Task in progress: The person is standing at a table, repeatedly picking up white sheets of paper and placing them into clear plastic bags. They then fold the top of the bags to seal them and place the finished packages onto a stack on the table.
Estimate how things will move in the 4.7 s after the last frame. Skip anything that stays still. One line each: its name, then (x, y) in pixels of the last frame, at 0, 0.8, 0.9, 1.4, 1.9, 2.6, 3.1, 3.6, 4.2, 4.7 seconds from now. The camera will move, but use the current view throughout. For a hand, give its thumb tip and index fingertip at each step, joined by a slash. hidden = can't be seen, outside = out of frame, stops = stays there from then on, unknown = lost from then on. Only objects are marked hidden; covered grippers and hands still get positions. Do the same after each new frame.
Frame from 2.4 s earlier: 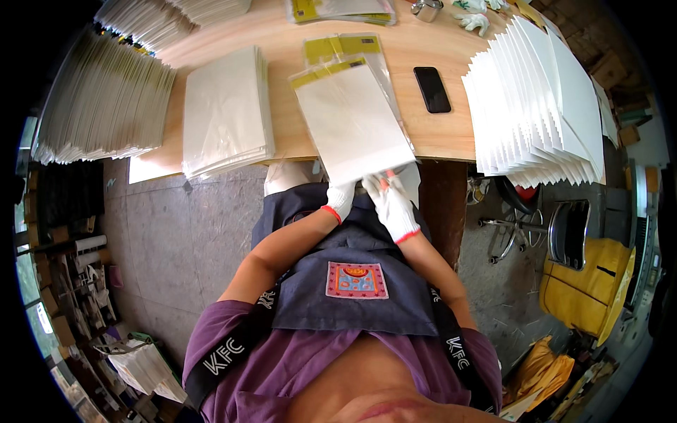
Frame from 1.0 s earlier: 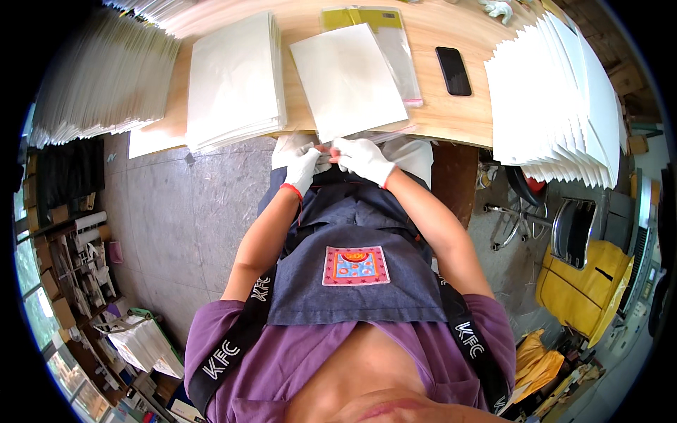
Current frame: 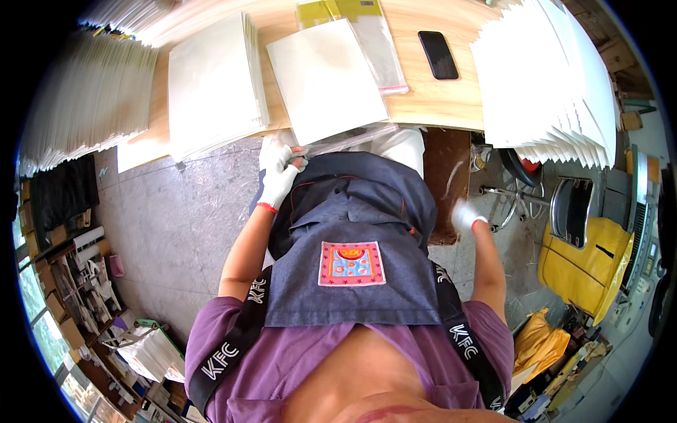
white paper sheet: (327, 80) (313, 87) (315, 86) (313, 75) (209, 81) (208, 87) stops
clear plastic bag with yellow header: (327, 82) (313, 87) (315, 86) (313, 75) (209, 81) (208, 87) stops
white paper sheet: (590, 82) (590, 82) (590, 82) (590, 82) (590, 82) (589, 87) (595, 103) (572, 90) (392, 150) (391, 131)
clear plastic bag with yellow header: hidden hidden hidden hidden (304, 83) (320, 84) (312, 78) (307, 69) (300, 65) (313, 60)
left hand: (300, 159)/(298, 155) (288, 142)/(280, 144) (285, 143)/(278, 143) (278, 129)/(277, 119) (170, 151)/(163, 141) (329, 130)/(330, 104) (332, 81)/(332, 59) (323, 109)/(323, 88) (302, 108)/(308, 92) (302, 104)/(317, 87)
right hand: (461, 204)/(464, 204) (371, 116)/(379, 114) (376, 111)/(384, 109) (376, 109)/(368, 110) (262, 109)/(266, 118) (586, 106)/(592, 92) (601, 184)/(581, 181) (590, 170)/(589, 155) (448, 173)/(438, 160) (436, 166)/(431, 155)

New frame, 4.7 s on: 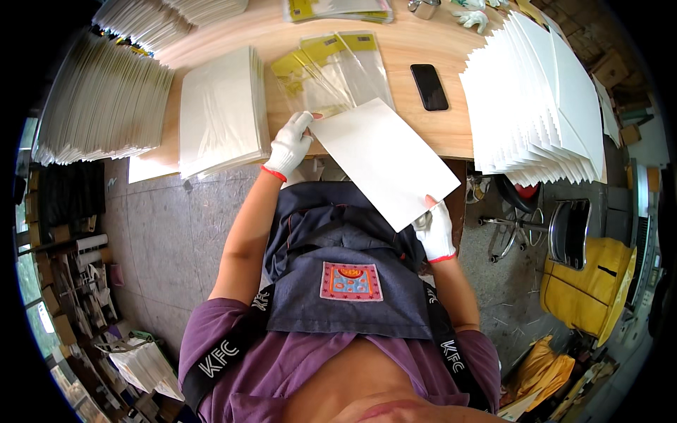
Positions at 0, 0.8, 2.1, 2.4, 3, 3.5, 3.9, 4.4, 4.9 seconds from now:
white paper sheet: (385, 162) (352, 126) (332, 112) (327, 116) (319, 107) (218, 109) stops
clear plastic bag with yellow header: (314, 93) (348, 120) (331, 115) (327, 116) (319, 107) (217, 109) stops
clear plastic bag with yellow header: hidden hidden hidden hidden hidden (328, 117) (333, 116) (340, 108) (328, 81)
left hand: (303, 135)/(318, 119) (354, 179)/(359, 176) (309, 181)/(305, 180) (301, 172)/(294, 172) (287, 148)/(283, 135) (186, 170)/(171, 161) (323, 186)/(324, 158) (353, 147)/(354, 119) (343, 102)/(335, 81)
right hand: (427, 196)/(423, 185) (382, 178)/(377, 170) (409, 196)/(418, 199) (371, 151)/(379, 147) (375, 144)/(373, 150) (273, 139)/(276, 146) (548, 113)/(556, 106) (584, 145)/(594, 132) (595, 194)/(579, 178)

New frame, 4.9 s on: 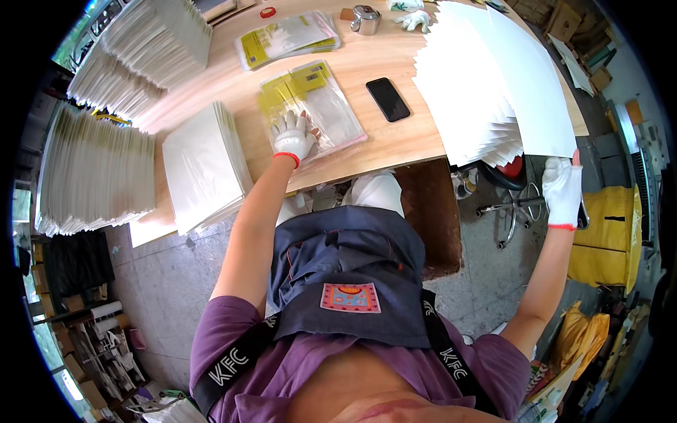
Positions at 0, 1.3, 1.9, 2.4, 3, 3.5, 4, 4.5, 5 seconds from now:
white paper sheet: (529, 79) (368, 207) (373, 173) (368, 176) (323, 138) (319, 140) (316, 141) stops
clear plastic bag with yellow header: (296, 118) (296, 117) (295, 112) (296, 119) (321, 139) (317, 143) (315, 144) stops
left hand: (314, 135)/(303, 116) (295, 158)/(301, 148) (291, 154)/(301, 141) (309, 170)/(287, 152) (339, 201)/(343, 195) (305, 208)/(311, 206) (303, 208)/(309, 207) (298, 211)/(303, 209) (303, 209)/(299, 206)
right hand: (572, 151)/(552, 141) (427, 203)/(413, 193) (420, 195)/(413, 188) (415, 205)/(406, 196) (361, 185)/(353, 179) (315, 207)/(315, 202) (323, 203)/(322, 201) (431, 188)/(428, 189) (369, 197)/(376, 188)

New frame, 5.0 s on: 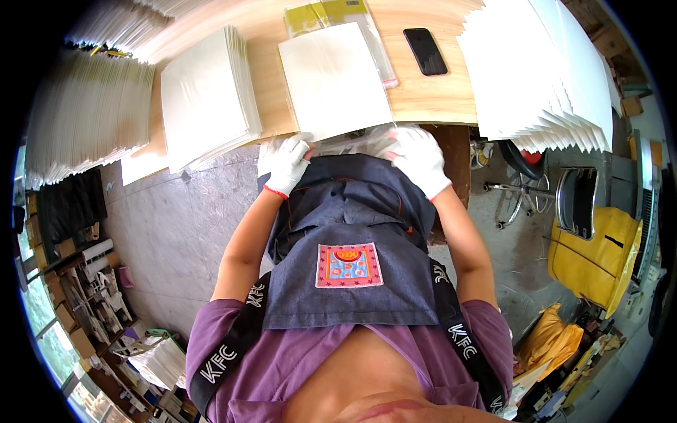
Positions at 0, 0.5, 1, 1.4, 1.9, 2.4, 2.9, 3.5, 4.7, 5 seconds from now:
white paper sheet: (334, 81) (327, 85) (330, 68) (249, 57) (206, 92) stops
clear plastic bag with yellow header: (334, 84) (327, 85) (330, 68) (249, 57) (206, 92) stops
white paper sheet: (580, 66) (580, 66) (580, 66) (580, 66) (580, 66) (580, 66) (580, 66) (587, 79) (390, 136) (394, 131)
clear plastic bag with yellow header: hidden hidden hidden (331, 76) (331, 76) (331, 76) (323, 74) (324, 67) (320, 58) (319, 55)
left hand: (312, 152)/(308, 148) (291, 139)/(287, 138) (289, 112)/(289, 102) (188, 109)/(188, 92) (167, 158)/(166, 145) (289, 138)/(301, 124) (332, 132)/(332, 108) (331, 124)/(330, 98) (300, 101)/(311, 87) (308, 101)/(323, 91)
right hand: (388, 150)/(398, 141) (381, 107)/(387, 104) (369, 129)/(368, 121) (354, 130)/(356, 111) (358, 126)/(357, 105) (236, 363)/(227, 325) (379, 282)/(345, 264) (610, 137)/(604, 126) (449, 171)/(439, 161) (447, 165)/(441, 154)

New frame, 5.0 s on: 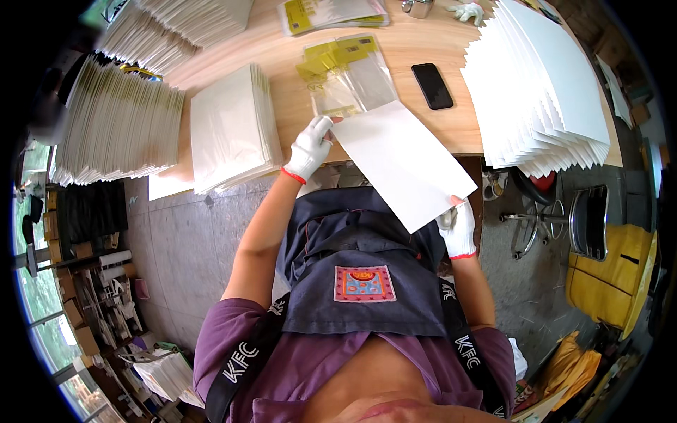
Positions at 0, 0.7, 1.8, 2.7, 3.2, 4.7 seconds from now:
white paper sheet: (404, 164) (381, 134) (363, 120) (352, 126) (228, 124) (230, 125)
clear plastic bag with yellow header: (333, 93) (368, 114) (361, 110) (351, 117) (228, 124) (230, 125)
white paper sheet: (566, 74) (566, 74) (566, 74) (566, 74) (566, 74) (565, 97)
clear plastic bag with yellow header: hidden hidden hidden hidden (341, 84) (355, 81)
left hand: (324, 136)/(338, 127) (380, 177)/(382, 173) (318, 182)/(317, 176) (313, 169)/(311, 158) (202, 183)/(195, 169) (332, 121)/(337, 111)
right hand: (454, 195)/(449, 184) (414, 180)/(408, 174) (469, 222)/(475, 224) (396, 166)/(393, 171) (264, 148)/(279, 159) (594, 160)/(585, 152)

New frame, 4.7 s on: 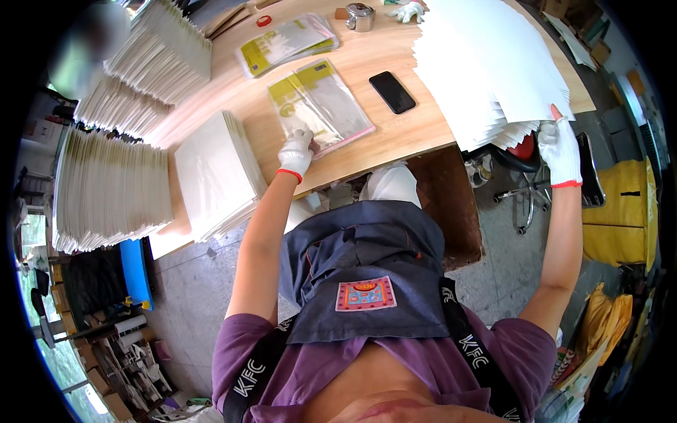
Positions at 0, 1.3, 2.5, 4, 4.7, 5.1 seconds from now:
white paper sheet: (513, 61) (373, 166) (329, 138) (206, 165) (217, 175) (217, 175)
clear plastic bag with yellow header: (319, 108) (307, 113) (329, 138) (205, 166) (217, 175) (217, 175)
left hand: (308, 151)/(310, 140) (329, 153)/(313, 141) (317, 204)/(324, 202) (195, 231)/(190, 221) (270, 242)/(263, 232) (313, 202)/(312, 188)
right hand: (558, 109)/(547, 105) (423, 191)/(417, 189) (352, 189)/(349, 188) (265, 180)/(268, 184) (527, 80)/(523, 66) (548, 106)/(548, 92)

